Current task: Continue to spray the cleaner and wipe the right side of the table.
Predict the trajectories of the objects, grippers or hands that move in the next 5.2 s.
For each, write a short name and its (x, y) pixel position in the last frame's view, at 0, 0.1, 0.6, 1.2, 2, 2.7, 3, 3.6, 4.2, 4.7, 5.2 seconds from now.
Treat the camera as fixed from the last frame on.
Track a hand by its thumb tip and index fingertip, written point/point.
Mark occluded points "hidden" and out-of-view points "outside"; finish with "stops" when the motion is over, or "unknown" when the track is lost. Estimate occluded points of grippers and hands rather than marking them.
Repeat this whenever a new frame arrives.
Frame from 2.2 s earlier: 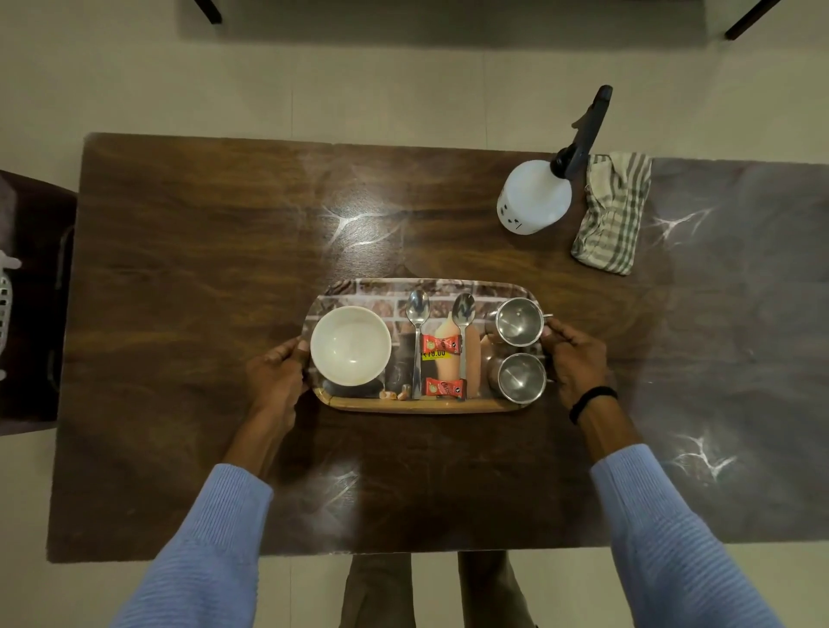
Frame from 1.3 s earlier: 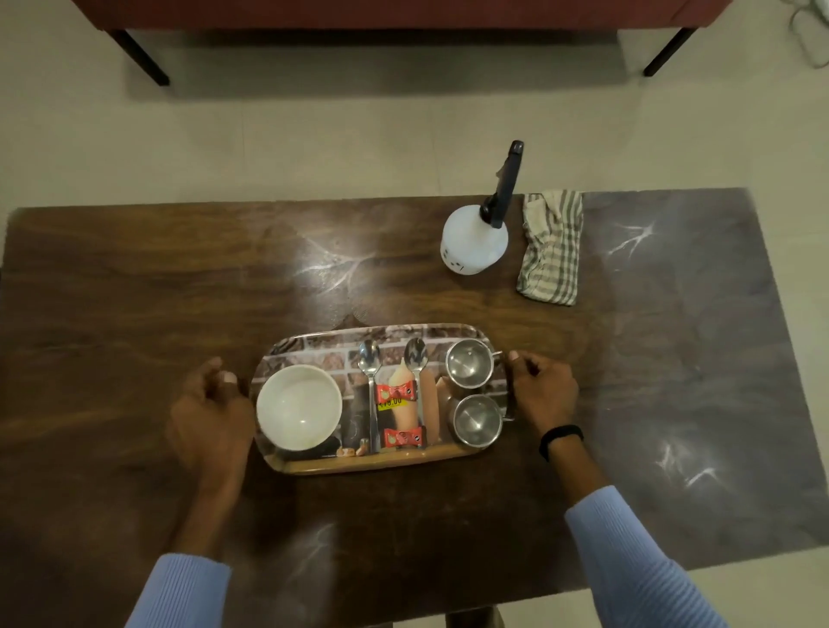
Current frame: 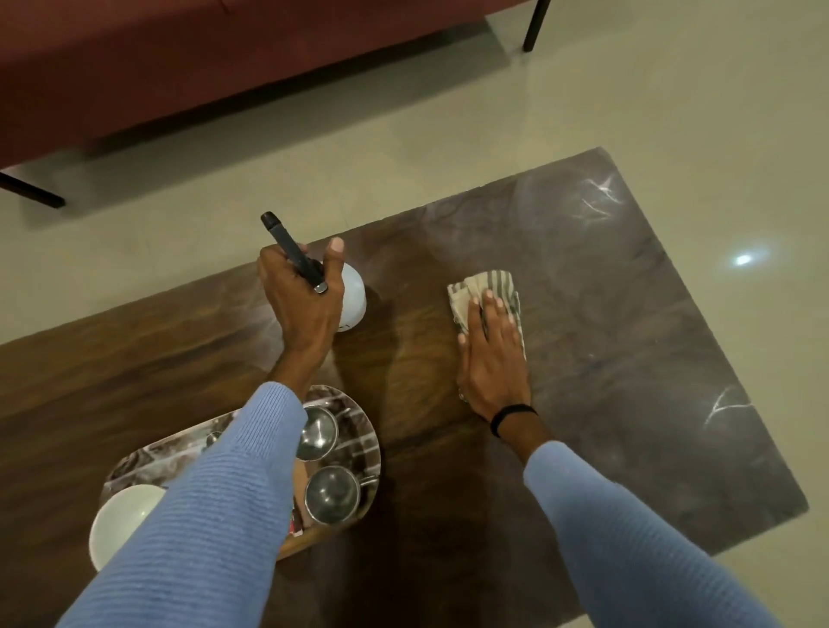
white spray bottle with black trigger: (324, 282) (335, 284) (427, 344) (467, 380) (465, 371) (431, 361) (433, 363) (454, 370) (497, 346) (539, 320) (557, 366)
checked cleaning cloth: (488, 324) (517, 344) (565, 385) (562, 387) (566, 385) (501, 268) (465, 216) (523, 220) (567, 184) (601, 176) (665, 327)
left hand: (341, 238)/(307, 245) (350, 239)/(306, 250) (443, 268)/(448, 267) (516, 284)/(502, 305) (496, 268)/(490, 301) (434, 263)/(442, 284) (435, 267)/(443, 286) (478, 282)/(476, 315) (532, 261)/(523, 293) (575, 227)/(565, 261) (612, 273)/(595, 308)
right hand: (468, 335)/(479, 301) (496, 353)/(510, 320) (544, 395)/(561, 360) (539, 397)/(556, 362) (540, 393)/(560, 358) (478, 284)/(479, 247) (427, 219)/(440, 184) (491, 230)/(513, 198) (536, 181)/(563, 159) (570, 169)/(596, 146) (637, 332)/(658, 301)

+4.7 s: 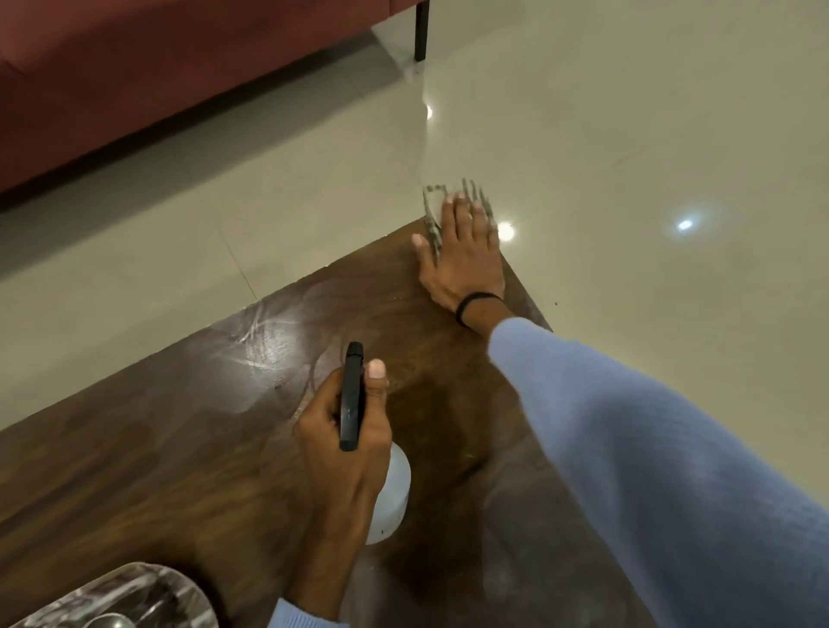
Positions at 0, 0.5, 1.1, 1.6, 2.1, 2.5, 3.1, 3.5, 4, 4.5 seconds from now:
white spray bottle with black trigger: (372, 462) (413, 509) (453, 524) (443, 583) outside outside outside outside outside outside
checked cleaning cloth: (462, 236) (551, 406) (556, 408) (556, 407) (538, 337) (594, 457) (644, 509) (646, 587) (623, 622) (512, 549)
left hand: (376, 366)/(381, 399) (441, 404)/(437, 437) (499, 414)/(481, 470) (502, 498)/(480, 527) (481, 546)/(465, 563) (460, 555)/(446, 580) (511, 601)/(492, 625) outside outside outside
right hand: (422, 236)/(453, 201) (518, 420)/(540, 376) (523, 419)/(549, 377) (524, 420)/(551, 377) (501, 333)/(532, 299) (558, 467)/(584, 420) (591, 510)/(631, 463) (585, 591)/(630, 540) (560, 620)/(607, 571) (442, 571)/(497, 509)

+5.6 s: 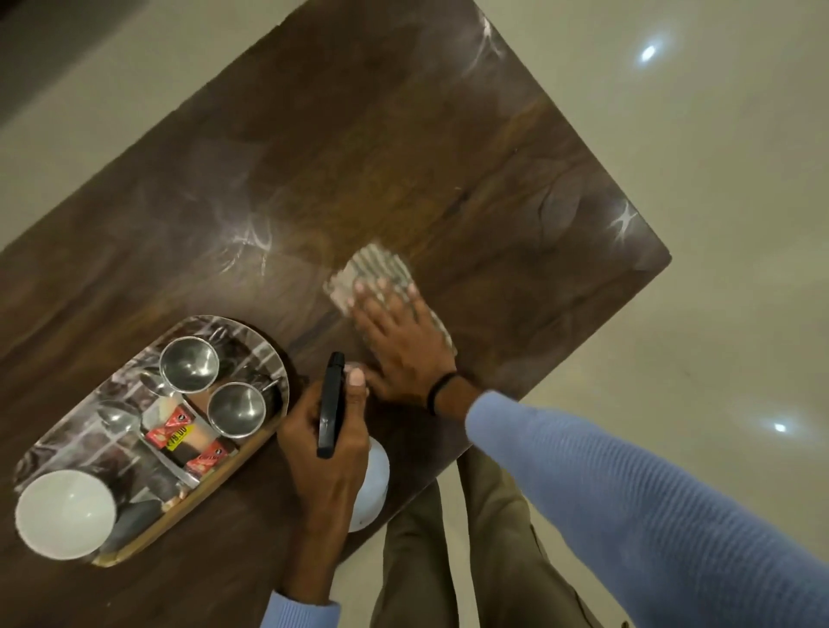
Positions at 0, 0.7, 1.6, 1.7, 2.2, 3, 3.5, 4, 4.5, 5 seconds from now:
white spray bottle with black trigger: (345, 460) (349, 496) (320, 575) (325, 584) outside outside outside (362, 424) (377, 372) (380, 383)
checked cleaning cloth: (390, 308) (413, 392) (407, 237) (344, 242) (409, 320) (315, 494) (433, 389) (491, 289) (492, 282) (494, 280)
left hand: (355, 372)/(360, 393) (359, 406)/(360, 427) (319, 489)/(328, 507) (319, 506)/(331, 517) (262, 595)/(289, 572) outside outside/(272, 625) (362, 370)/(367, 353) (376, 319)/(368, 313) (380, 333)/(371, 326)
right hand: (353, 355)/(359, 294) (388, 441)/(382, 387) (368, 263)/(381, 216) (318, 280)/(318, 232) (394, 347)/(385, 305) (313, 536)/(286, 497) (419, 407)/(405, 368) (472, 304)/(464, 264) (467, 303)/(465, 257) (490, 335)/(494, 295)

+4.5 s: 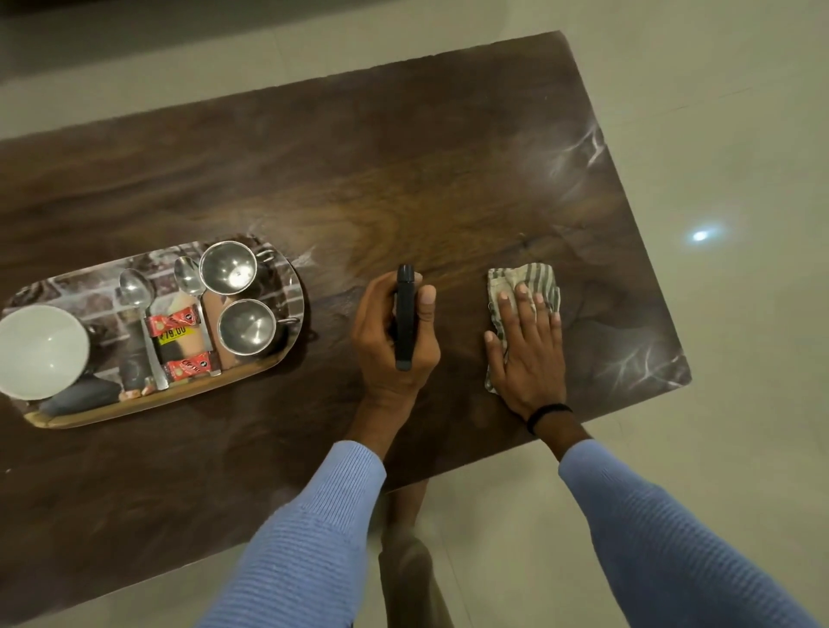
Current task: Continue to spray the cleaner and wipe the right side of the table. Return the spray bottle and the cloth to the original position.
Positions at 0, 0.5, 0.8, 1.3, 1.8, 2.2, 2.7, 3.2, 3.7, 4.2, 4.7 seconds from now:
white spray bottle with black trigger: (399, 339) (396, 351) (396, 351) (399, 347) (405, 349) (404, 388) (285, 510) outside hidden hidden hidden
checked cleaning cloth: (523, 325) (524, 326) (524, 329) (523, 378) (543, 320) (515, 380) (440, 420) (189, 595) outside hidden hidden
left hand: (423, 287)/(414, 284) (420, 302)/(412, 297) (420, 300)/(410, 297) (416, 301)/(409, 297) (416, 303)/(411, 302) (422, 336)/(420, 339) (282, 453)/(292, 429) outside unknown
right hand: (493, 334)/(508, 293) (501, 376)/(518, 340) (499, 333)/(520, 302) (508, 380)/(524, 339) (519, 311)/(547, 280) (503, 376)/(517, 343) (449, 392)/(432, 381) (147, 603)/(160, 532) unknown

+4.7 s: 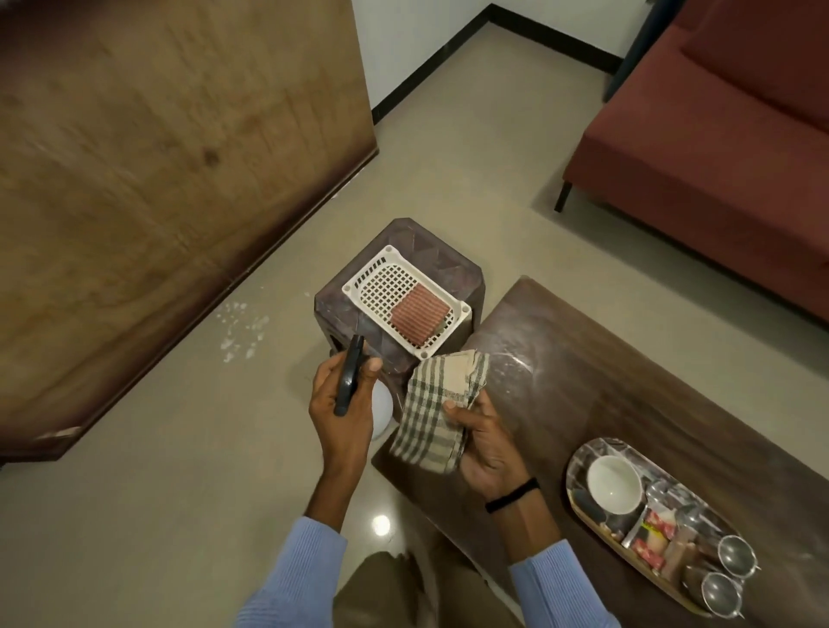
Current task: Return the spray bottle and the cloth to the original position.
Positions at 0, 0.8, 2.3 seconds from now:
white spray bottle with black trigger: (364, 396) (382, 264) (382, 267)
checked cleaning cloth: (439, 409) (413, 308) (418, 311)
left hand: (376, 365)/(360, 349) (392, 247)/(387, 244) (392, 264)/(384, 257)
right hand: (438, 412)/(446, 375) (408, 309)/(427, 292) (395, 311)/(421, 295)

